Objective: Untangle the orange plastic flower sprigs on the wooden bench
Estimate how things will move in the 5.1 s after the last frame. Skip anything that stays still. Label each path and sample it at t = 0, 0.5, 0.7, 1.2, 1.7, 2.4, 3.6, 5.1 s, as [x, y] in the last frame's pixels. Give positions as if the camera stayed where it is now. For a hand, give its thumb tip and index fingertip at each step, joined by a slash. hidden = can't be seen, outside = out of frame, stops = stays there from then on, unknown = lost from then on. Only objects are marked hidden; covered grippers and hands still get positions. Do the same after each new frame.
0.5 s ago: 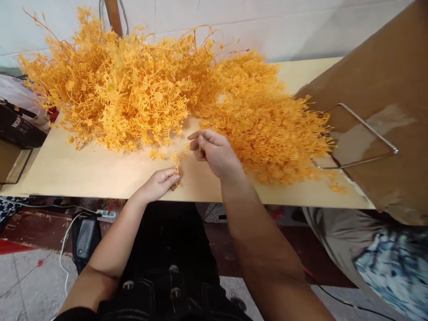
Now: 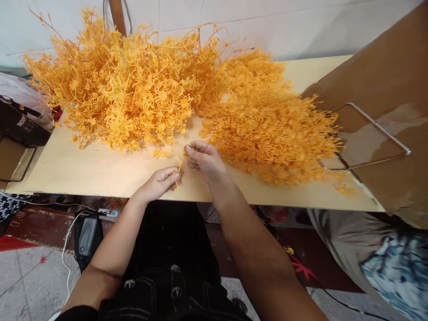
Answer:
small orange plastic flower sprig: [177, 176] [153, 183] [147, 184] [132, 186] [130, 184] [160, 163] [162, 165] [160, 156]
tangled orange flower sprig cluster: [162, 152] [162, 152] [162, 152] [162, 152] [174, 149] [186, 170] [185, 173] [179, 164]
left hand: [184, 172]/[177, 183] [157, 171]/[149, 186] [134, 156]/[128, 176] [142, 161]/[133, 182] [136, 162]/[131, 183] [178, 159]/[168, 162] [166, 153]/[167, 157] [169, 148]/[168, 154]

